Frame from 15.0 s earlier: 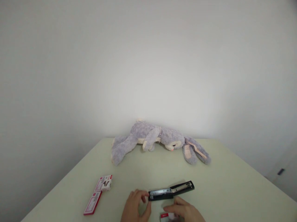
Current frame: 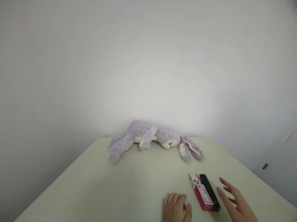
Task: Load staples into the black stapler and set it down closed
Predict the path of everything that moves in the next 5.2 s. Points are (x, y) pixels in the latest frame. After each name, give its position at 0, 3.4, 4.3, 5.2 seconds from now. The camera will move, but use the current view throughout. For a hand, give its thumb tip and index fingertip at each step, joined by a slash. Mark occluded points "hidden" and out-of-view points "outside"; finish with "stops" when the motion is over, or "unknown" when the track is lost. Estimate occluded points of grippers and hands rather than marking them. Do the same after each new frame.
black stapler: (210, 191) (160, 197) (164, 197) (164, 197)
larger red and white staple box: (208, 199) (208, 199) (154, 218) (153, 217)
right hand: (218, 192)/(217, 180) (174, 183)/(170, 185) (156, 217)/(160, 219) (160, 208)/(160, 206)

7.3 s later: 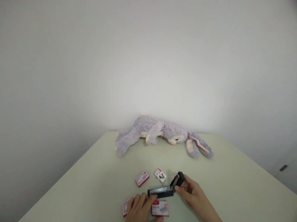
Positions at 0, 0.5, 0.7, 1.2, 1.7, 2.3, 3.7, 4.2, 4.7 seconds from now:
black stapler: (167, 190) (161, 191) (167, 191) (173, 193) (170, 172) (160, 187) (109, 180) (115, 181) (115, 181)
larger red and white staple box: (160, 208) (150, 205) (146, 203) (136, 200) (154, 202) (151, 193) hidden hidden (102, 192)
small white box with stapler picture: (160, 176) (160, 176) (160, 176) (160, 176) (160, 175) (151, 178) (108, 175) stops
small pink-edged staple box: (142, 178) (142, 178) (142, 178) (143, 178) (149, 181) (144, 176) (103, 176) stops
small pink-edged staple box: (128, 206) (129, 203) (130, 201) (131, 198) (136, 193) (141, 189) hidden (94, 192) (94, 192)
right hand: (177, 185)/(175, 183) (169, 198)/(162, 190) (174, 197)/(168, 189) (180, 200)/(175, 193) (172, 178)/(173, 176) (159, 192)/(159, 188) (111, 189)/(111, 184) (157, 198)/(157, 181) (166, 196)/(167, 179)

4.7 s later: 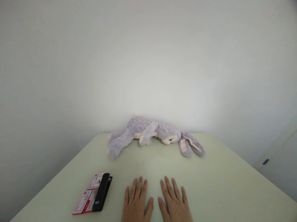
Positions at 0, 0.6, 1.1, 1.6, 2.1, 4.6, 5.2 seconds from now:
black stapler: (102, 192) (102, 192) (102, 192) (102, 192) (102, 192) (155, 184) (158, 181)
left hand: (149, 198)/(147, 181) (150, 199)/(147, 181) (150, 199)/(147, 181) (150, 199)/(147, 181) (150, 199)/(147, 181) (151, 208)/(150, 188) (153, 208)/(152, 185)
right hand: (159, 198)/(161, 181) (160, 198)/(161, 181) (160, 198)/(160, 182) (162, 198)/(159, 182) (161, 198)/(159, 182) (165, 185)/(154, 178) (168, 166)/(167, 163)

